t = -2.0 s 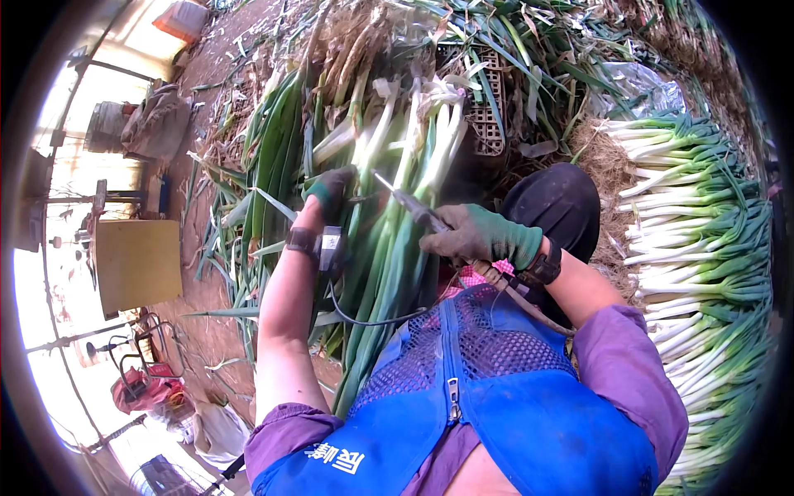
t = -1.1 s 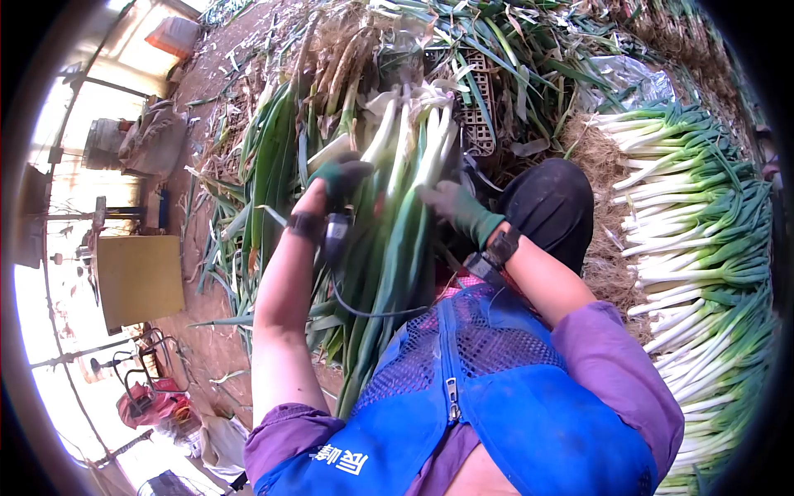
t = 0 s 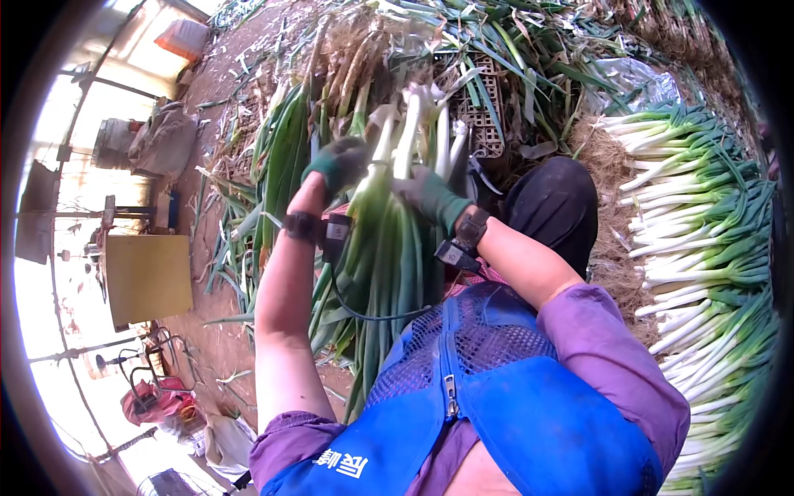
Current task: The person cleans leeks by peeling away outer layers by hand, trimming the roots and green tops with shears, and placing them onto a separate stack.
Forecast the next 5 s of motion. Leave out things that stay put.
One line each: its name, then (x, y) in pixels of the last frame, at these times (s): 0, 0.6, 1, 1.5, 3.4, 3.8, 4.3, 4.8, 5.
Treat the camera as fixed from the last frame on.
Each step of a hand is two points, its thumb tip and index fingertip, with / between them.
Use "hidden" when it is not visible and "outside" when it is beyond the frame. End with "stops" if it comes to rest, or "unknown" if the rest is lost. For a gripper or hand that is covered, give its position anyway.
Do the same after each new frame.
bunch of leeks: (385, 213) (389, 203) (358, 192) (341, 204) (346, 231) (363, 230) stops
peeled leek leaf: hidden hidden hidden hidden (576, 180) (603, 220) hidden hidden hidden
scrap of leek skin: hidden hidden hidden hidden hidden hidden hidden (459, 50) (439, 48)
left hand: (370, 150)/(371, 151) (374, 178)/(379, 170) (338, 172)/(352, 165) (354, 206)/(355, 162) (363, 244)/(337, 213) (372, 248)/(348, 208) (373, 249)/(349, 224) stops
right hand: (391, 182)/(399, 184) (390, 164)/(382, 168) (371, 140)/(355, 136) (337, 167)/(333, 138) (620, 266)/(622, 255) (606, 206)/(610, 204) (429, 88)/(414, 96) (427, 137)/(400, 141) (411, 139)/(399, 133)

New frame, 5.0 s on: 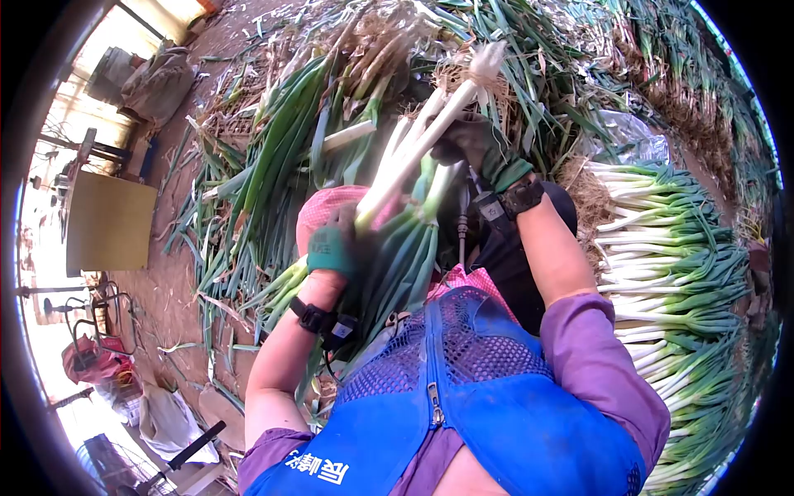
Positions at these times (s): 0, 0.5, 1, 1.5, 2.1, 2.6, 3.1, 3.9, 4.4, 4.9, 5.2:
bunch of leeks: (363, 217) (363, 217) (352, 225) (309, 258) (186, 150) (150, 100) (626, 234) (678, 335) (663, 327) (667, 324) (689, 323)
leek with green top: (414, 208) (414, 208) (414, 208) (414, 208) (414, 208) hidden hidden (417, 184) (417, 191) (413, 179) (388, 183)
scrap of leek skin: (488, 62) (544, 64) (570, 62) hidden hidden hidden hidden hidden hidden hidden hidden
left hand: (372, 236)/(355, 209) (370, 234)/(355, 212) (371, 231)/(357, 207) (307, 172)/(320, 179) (140, 107)/(155, 76) (187, 95)/(159, 54) (484, 172)/(521, 156) (437, 192)/(435, 163) (450, 194)/(433, 188) (437, 209)/(432, 184) (434, 179)/(432, 175)
right hand: (439, 136)/(426, 127) (557, 68)/(530, 75) (551, 74)/(547, 64) (404, 60)/(390, 62) (310, 319)/(312, 312) (374, 220)/(347, 179) (531, 216)/(544, 192) (671, 326)/(664, 331) (658, 320)/(652, 331) (661, 300)/(668, 312) (635, 230)/(628, 219)

